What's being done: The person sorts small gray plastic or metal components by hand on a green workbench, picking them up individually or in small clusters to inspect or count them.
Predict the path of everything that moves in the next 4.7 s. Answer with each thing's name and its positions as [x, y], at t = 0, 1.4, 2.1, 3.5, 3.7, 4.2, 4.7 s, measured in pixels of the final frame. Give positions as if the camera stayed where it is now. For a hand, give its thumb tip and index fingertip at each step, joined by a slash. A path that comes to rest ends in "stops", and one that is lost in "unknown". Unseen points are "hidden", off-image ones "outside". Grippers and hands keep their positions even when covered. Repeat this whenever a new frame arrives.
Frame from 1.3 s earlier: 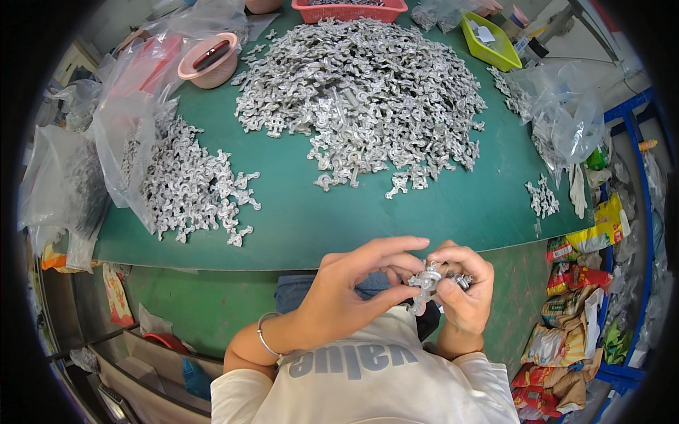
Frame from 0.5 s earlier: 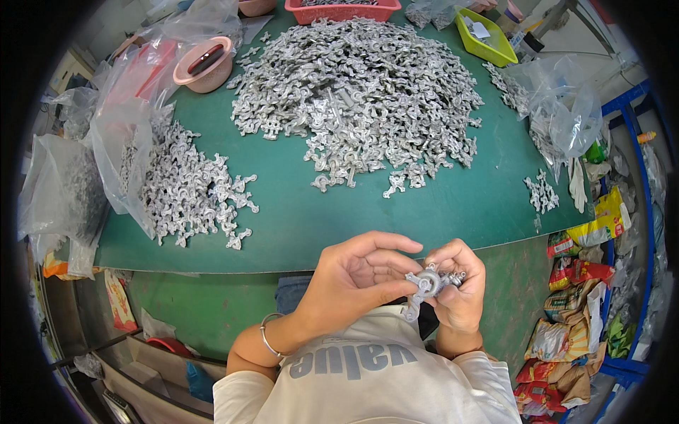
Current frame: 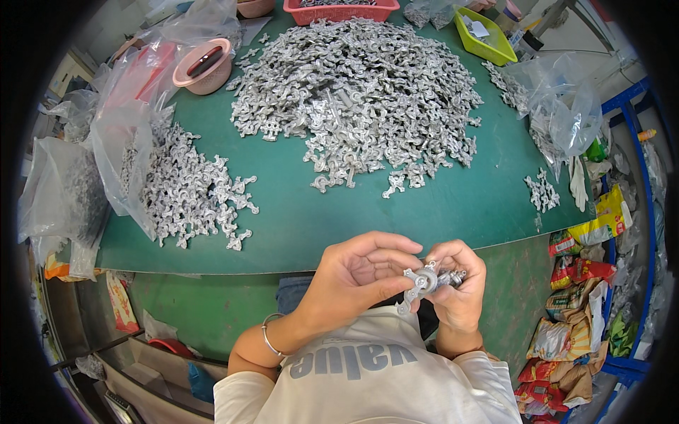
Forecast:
bunch of small gray metal components: [453, 278] [451, 230] [451, 257] [443, 273] [443, 273] [443, 273] [436, 256]
gray cross-shaped metal component: [395, 183] [421, 223] [427, 253] [436, 269] [436, 269] [435, 267] [431, 262]
left hand: [406, 284]/[412, 244] [392, 241]/[397, 226] [387, 253]/[396, 258] [400, 282]/[407, 282] [398, 282]/[409, 282] [400, 282]/[408, 280] [411, 273]/[417, 268]
right hand: [433, 293]/[429, 256] [433, 221]/[424, 210] [446, 237]/[438, 247] [448, 242]/[441, 259] [448, 240]/[440, 259] [447, 238]/[437, 256] [443, 224]/[433, 238]

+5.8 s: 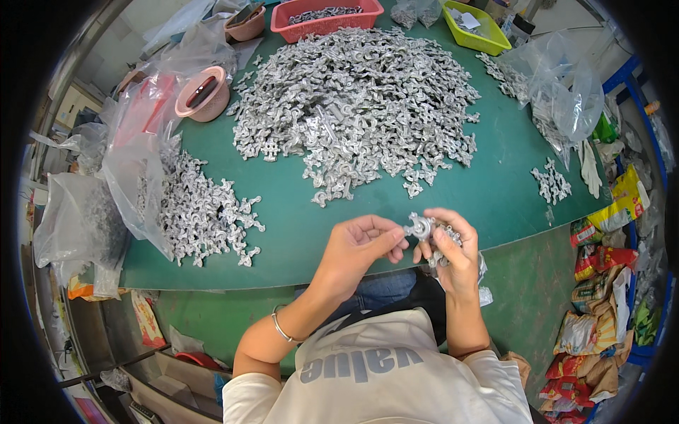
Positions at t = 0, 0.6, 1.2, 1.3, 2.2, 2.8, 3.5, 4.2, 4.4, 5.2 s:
bunch of small gray metal components: [446, 243] [443, 272] [439, 268] [439, 268] [442, 267] [445, 270] [447, 271] [452, 272] [447, 275] [443, 281]
gray cross-shaped metal component: [419, 227] [428, 252] [418, 258] [419, 257] [424, 265] [428, 271] [427, 276] [421, 271] stops
left hand: [397, 233]/[399, 233] [400, 266]/[408, 255] [389, 256]/[401, 259] [388, 254]/[401, 260] [397, 265]/[408, 271] [405, 273]/[413, 278] [409, 287]/[422, 281] [404, 286]/[416, 276] [404, 287]/[416, 273] [401, 283]/[402, 261]
right hand: [437, 231]/[427, 211] [448, 242]/[431, 239] [440, 243]/[434, 257] [441, 242]/[434, 257] [449, 252]/[434, 251] [450, 254]/[438, 258] [448, 256]/[429, 262] [446, 270]/[437, 248] [428, 276]/[428, 259] [443, 262]/[428, 254]

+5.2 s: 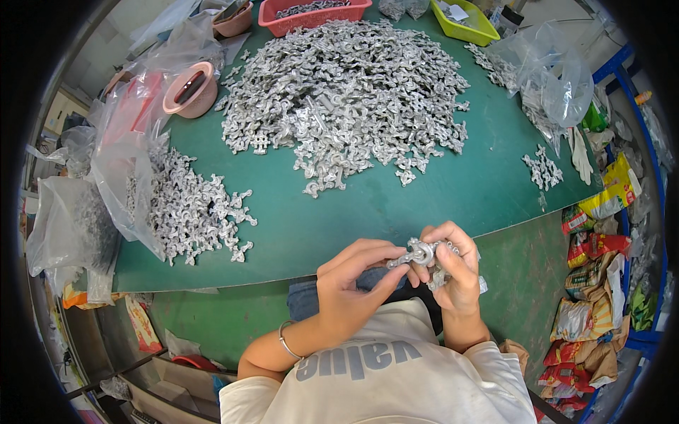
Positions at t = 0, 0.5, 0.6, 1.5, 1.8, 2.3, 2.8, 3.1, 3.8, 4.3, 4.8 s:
bunch of small gray metal components: [442, 266] [439, 272] [439, 272] [437, 272] [437, 270] [437, 268] [437, 268] [438, 269] [438, 270] [437, 269] [446, 239]
left hand: [400, 270]/[399, 248] [406, 278]/[406, 250] [406, 279]/[407, 250] [405, 278]/[408, 250] [407, 276]/[410, 246] [399, 268]/[409, 252] [396, 262]/[410, 255] [397, 262]/[411, 261] [398, 264]/[412, 261] [397, 261]/[412, 265] [390, 243]/[396, 248]
right hand: [442, 247]/[426, 239] [442, 237]/[427, 242] [442, 237]/[427, 241] [443, 237]/[434, 243] [444, 233]/[433, 238] [444, 233]/[438, 243] [443, 239]/[437, 244] [446, 242]/[436, 240] [451, 243]/[428, 237] [452, 239]/[425, 239] [458, 205]/[447, 217]

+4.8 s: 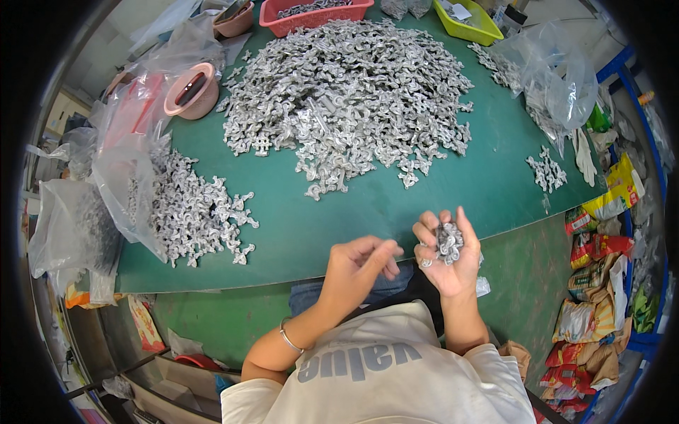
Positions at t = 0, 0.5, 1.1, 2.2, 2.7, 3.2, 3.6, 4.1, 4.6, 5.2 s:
bunch of small gray metal components: [448, 243] [459, 228] [443, 238] [451, 262] [451, 262] [450, 262] [450, 265] [450, 265] [448, 272] [447, 266]
gray cross-shaped metal component: [408, 177] [403, 178] [408, 236] [419, 257] [419, 257] [416, 258] [414, 258] [415, 259] [415, 261] [413, 255]
left hand: [392, 247]/[398, 252] [403, 190]/[395, 172] [401, 250]/[405, 215] [405, 266]/[414, 235] [404, 264]/[413, 235] [402, 265]/[410, 239] unknown
right hand: [461, 208]/[449, 221] [476, 204]/[467, 202] [433, 232]/[426, 217] [437, 261]/[438, 249] [437, 262]/[443, 245] [439, 262]/[442, 248] [437, 265]/[441, 252] [437, 269]/[441, 255] [427, 276]/[440, 263] [439, 267]/[442, 255]

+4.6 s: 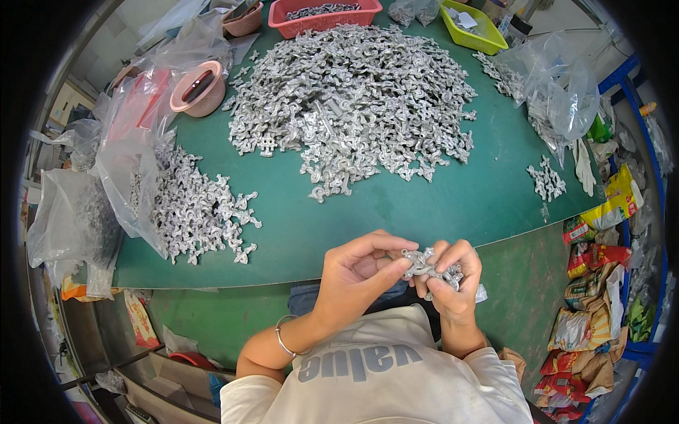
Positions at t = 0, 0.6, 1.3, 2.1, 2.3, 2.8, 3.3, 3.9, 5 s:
left hand: [403, 264]/[414, 244] [399, 260]/[410, 243] [397, 247]/[393, 254] [392, 238]/[392, 255] [393, 237]/[392, 256] [392, 236]/[391, 256] [394, 237]/[392, 254] [396, 247]/[397, 252] unknown
right hand: [428, 280]/[441, 267] [440, 271]/[444, 260] [435, 262]/[434, 263] [441, 265]/[432, 265] [442, 267]/[433, 267] [443, 267]/[433, 267] [446, 266]/[435, 268] [442, 259]/[435, 261] [437, 274]/[438, 264]

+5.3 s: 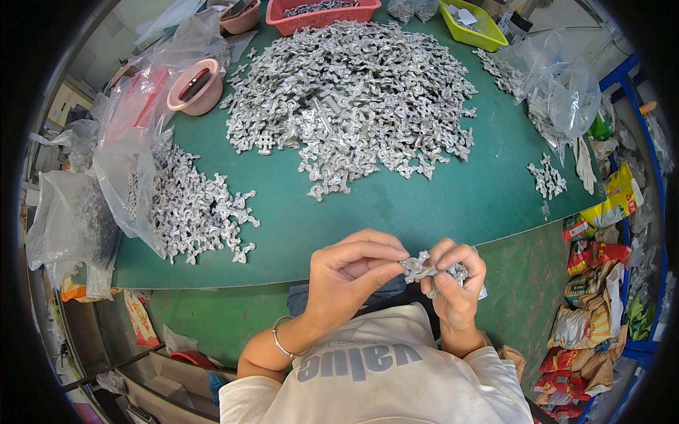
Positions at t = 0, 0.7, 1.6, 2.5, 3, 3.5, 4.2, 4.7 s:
bunch of small gray metal components: [454, 273] [452, 272] [450, 281] [469, 266] [469, 268] [494, 269] [500, 269] [497, 263]
gray cross-shaped metal component: [418, 267] [415, 263] [426, 251] [442, 267] [444, 272] [472, 281] [477, 282] [466, 276]
left hand: [396, 269]/[402, 255] [395, 265]/[401, 249] [419, 270]/[420, 223] [421, 288]/[430, 249] [421, 294]/[431, 254] [453, 305]/[455, 269] [461, 304]/[461, 268] [455, 297]/[461, 262]
right hand: [434, 276]/[438, 267] [430, 275]/[437, 265] [416, 288]/[436, 269] [456, 270]/[449, 254] [461, 267]/[451, 259] [488, 270]/[476, 263] [497, 269]/[483, 264] [486, 262]/[477, 260]

